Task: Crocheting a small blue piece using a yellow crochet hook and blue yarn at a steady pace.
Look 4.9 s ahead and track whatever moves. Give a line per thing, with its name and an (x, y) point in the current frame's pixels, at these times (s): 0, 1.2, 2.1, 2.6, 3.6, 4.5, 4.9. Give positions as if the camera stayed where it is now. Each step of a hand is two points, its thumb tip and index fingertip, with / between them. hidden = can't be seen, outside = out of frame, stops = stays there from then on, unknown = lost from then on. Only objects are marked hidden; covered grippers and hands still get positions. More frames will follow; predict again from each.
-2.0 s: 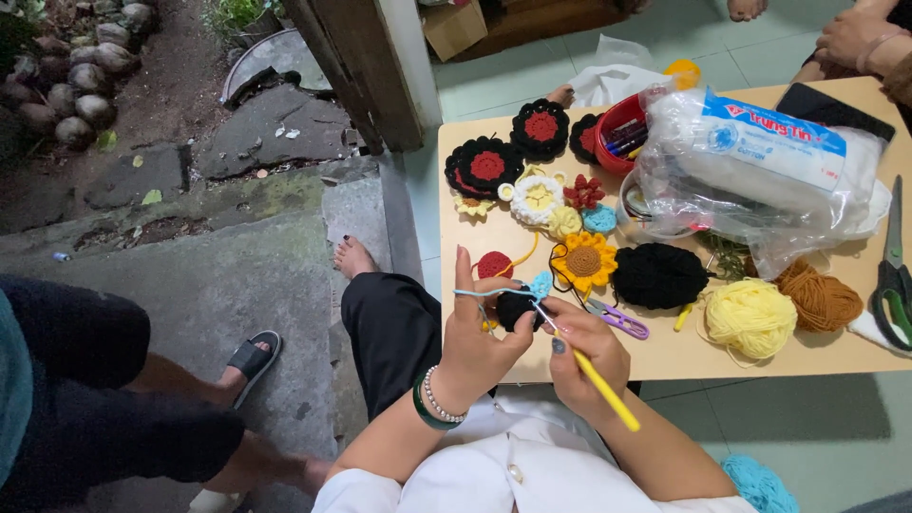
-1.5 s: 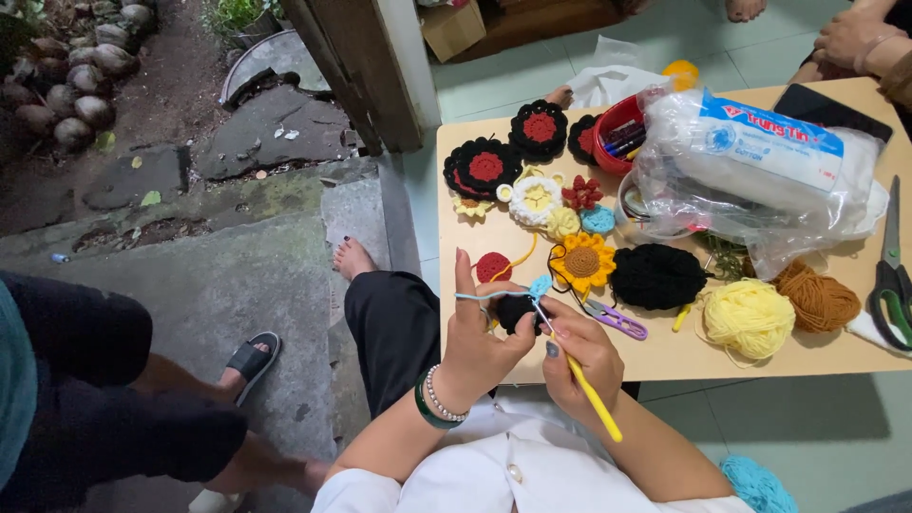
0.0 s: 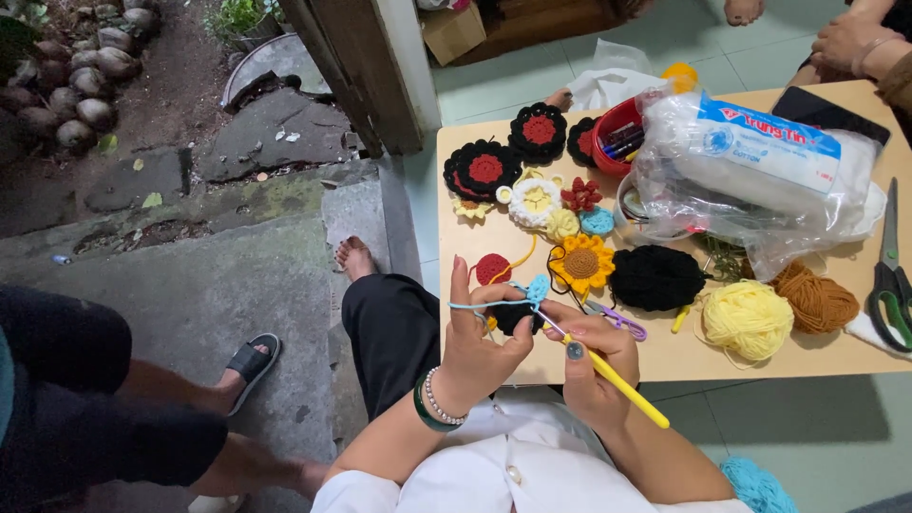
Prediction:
yellow crochet hook: (607, 372) (587, 389) (585, 393) (578, 397) (570, 388) (578, 399) (579, 405)
small blue crochet piece: (537, 289) (538, 291) (538, 294) (540, 299) (536, 313) (521, 315) (514, 313)
left hand: (526, 320)/(463, 263) (526, 321)/(465, 267) (525, 324)/(462, 267) (526, 329)/(466, 272) (513, 327)/(468, 247) (503, 331)/(478, 245) (496, 321)/(475, 244)
right hand: (573, 345)/(567, 333) (557, 360)/(557, 341) (557, 362)/(557, 347) (549, 368)/(553, 353) (548, 371)/(548, 358) (558, 379)/(551, 370) (556, 383)/(554, 376)

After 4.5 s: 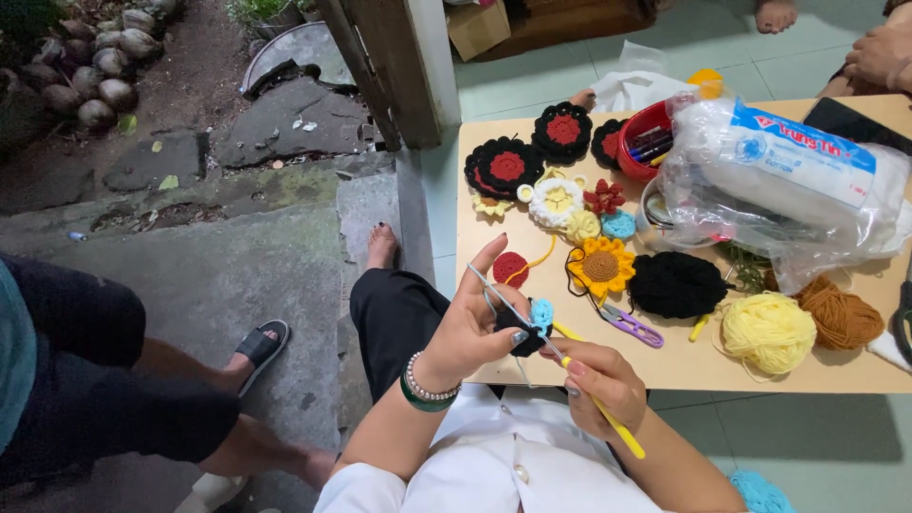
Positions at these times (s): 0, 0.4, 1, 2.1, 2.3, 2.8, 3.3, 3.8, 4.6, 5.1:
yellow crochet hook: (596, 400) (596, 407) (611, 390) (607, 384) (606, 379) (603, 381) (603, 380) (602, 375) (622, 358) (627, 353)
right hand: (576, 380)/(569, 370) (573, 384)/(572, 376) (588, 379)/(576, 363) (585, 373)/(575, 354) (586, 368)/(578, 352) (584, 372)/(578, 356) (583, 367)/(576, 352) (581, 363)/(575, 348) (599, 362)/(587, 352) (606, 360)/(594, 349)

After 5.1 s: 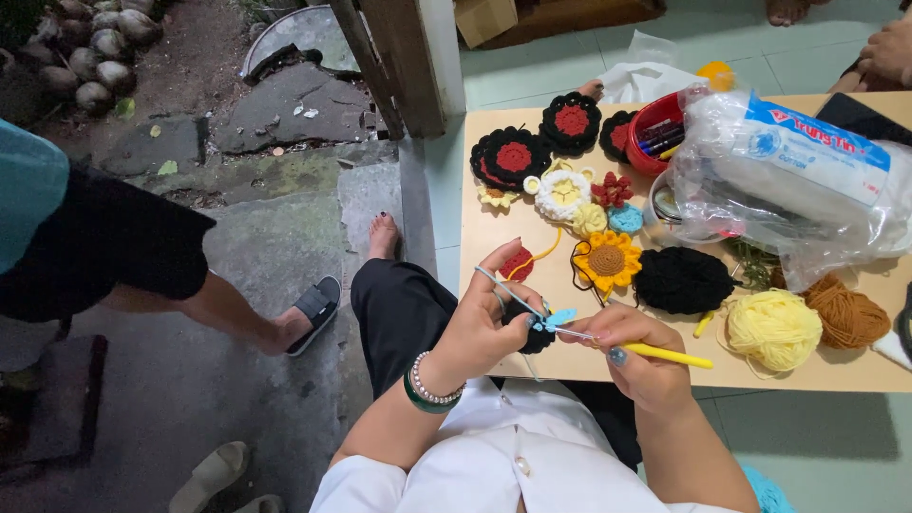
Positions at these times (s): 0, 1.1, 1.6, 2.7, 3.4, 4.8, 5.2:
yellow crochet hook: (634, 348) (624, 353) (611, 321) (649, 309) (641, 299) (631, 315) (637, 321)
small blue crochet piece: (560, 318) (567, 307) (576, 296) (588, 289) (580, 276) (565, 293) (567, 294)
small black crochet flower: (532, 328) (532, 328) (532, 328) (583, 310) (586, 300) (553, 304) (550, 310)
left hand: (531, 327)/(517, 243) (530, 332)/(506, 248) (529, 311)/(532, 255) (558, 341)/(549, 339) (518, 258)/(585, 266) (545, 305)/(529, 233) (546, 311)/(536, 240)
right hand: (612, 354)/(601, 343) (599, 345)/(587, 336) (594, 314)/(586, 308) (614, 308)/(608, 300) (607, 296)/(601, 284) (603, 317)/(590, 305) (608, 329)/(597, 316)

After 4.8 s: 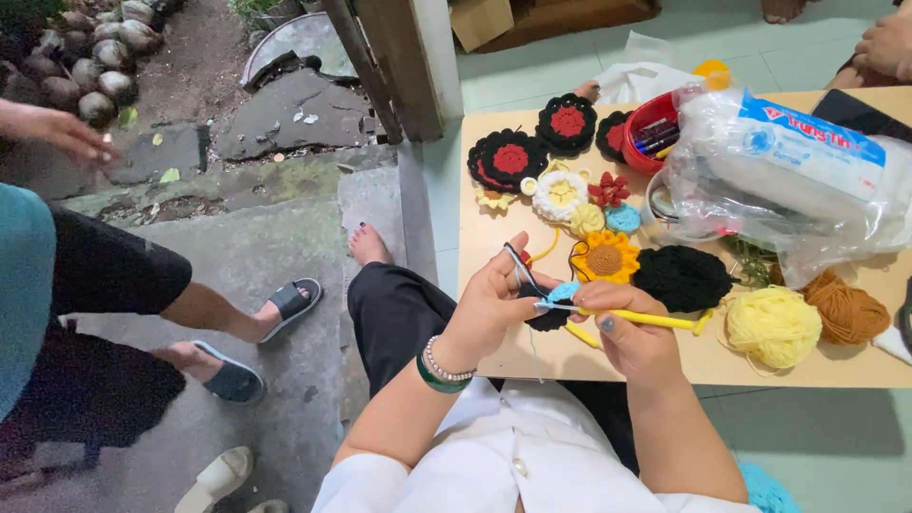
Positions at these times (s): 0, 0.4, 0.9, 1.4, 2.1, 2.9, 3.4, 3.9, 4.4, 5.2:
yellow crochet hook: (627, 315) (633, 320) (637, 321) (631, 337) (636, 326) (590, 334) (635, 313) (660, 258) (704, 251) (664, 262)
small blue crochet piece: (561, 294) (564, 295) (564, 295) (564, 294) (582, 303) (550, 333) (596, 303) (604, 255) (634, 246) (590, 256)
small black crochet flower: (546, 305) (544, 311) (542, 306) (542, 307) (558, 319) (533, 345) (573, 322) (590, 289) (623, 278) (589, 284)
left hand: (542, 306)/(526, 235) (543, 312)/(532, 241) (544, 311)/(523, 237) (541, 310)/(516, 236) (543, 313)/(533, 241) (492, 255)/(488, 219) (441, 243)/(467, 216) (526, 312)/(531, 318) (520, 313)/(497, 328) (544, 247)/(559, 247)
right hand: (599, 317)/(586, 305) (604, 329)/(593, 316) (607, 323)/(595, 313) (596, 331)/(589, 321) (608, 321)/(598, 316) (562, 334)/(563, 333) (608, 314)/(608, 306) (630, 260)/(626, 255) (659, 253)/(655, 251) (617, 268)/(613, 260)

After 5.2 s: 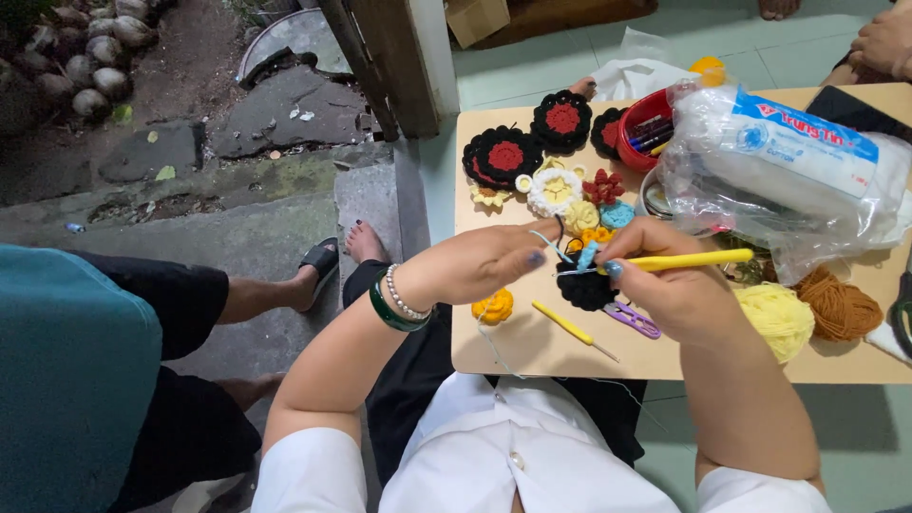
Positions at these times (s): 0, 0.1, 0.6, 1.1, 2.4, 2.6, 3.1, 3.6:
yellow crochet hook: (661, 262) (646, 265) (629, 261) (625, 283) (635, 302) (636, 302) (640, 303) (642, 315)
small blue crochet piece: (587, 256) (576, 257) (568, 251) (576, 255) (566, 281) (567, 283) (567, 290) (569, 291)
small black crochet flower: (586, 285) (573, 282) (561, 278) (552, 272) (542, 302) (540, 305) stops
left hand: (541, 247)/(556, 247) (516, 224)/(555, 224) (509, 223)/(553, 207) (563, 291)/(527, 210) (552, 292)/(539, 226) (551, 297)/(542, 230) (546, 304)/(544, 235) (550, 300)/(547, 239)
right hand: (615, 268)/(610, 260) (602, 265)/(597, 256) (588, 265)/(584, 257) (593, 274)/(589, 269) (613, 309)/(603, 298) (612, 309)/(603, 297) (613, 303)/(602, 295) (614, 314)/(601, 298)

